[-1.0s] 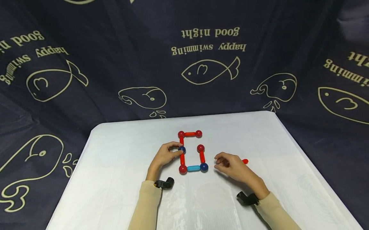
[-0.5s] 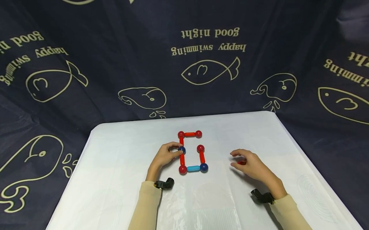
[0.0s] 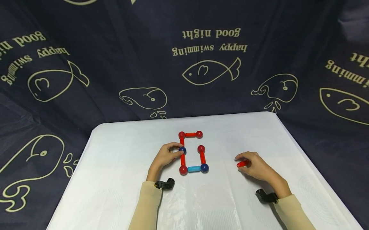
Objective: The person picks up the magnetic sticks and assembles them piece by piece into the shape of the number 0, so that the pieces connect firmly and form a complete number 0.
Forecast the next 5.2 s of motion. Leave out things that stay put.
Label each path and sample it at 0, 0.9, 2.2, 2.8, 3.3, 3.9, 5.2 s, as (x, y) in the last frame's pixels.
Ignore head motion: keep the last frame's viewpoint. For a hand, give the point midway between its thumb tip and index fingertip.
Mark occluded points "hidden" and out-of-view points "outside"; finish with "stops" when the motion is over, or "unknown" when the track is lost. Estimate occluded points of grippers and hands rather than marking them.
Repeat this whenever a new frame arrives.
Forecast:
red magnetic stick: (243, 164) (233, 157) (206, 141) (202, 140) stops
right hand: (238, 165) (231, 159) (204, 141) (200, 134) (200, 138) (202, 141) (202, 149)

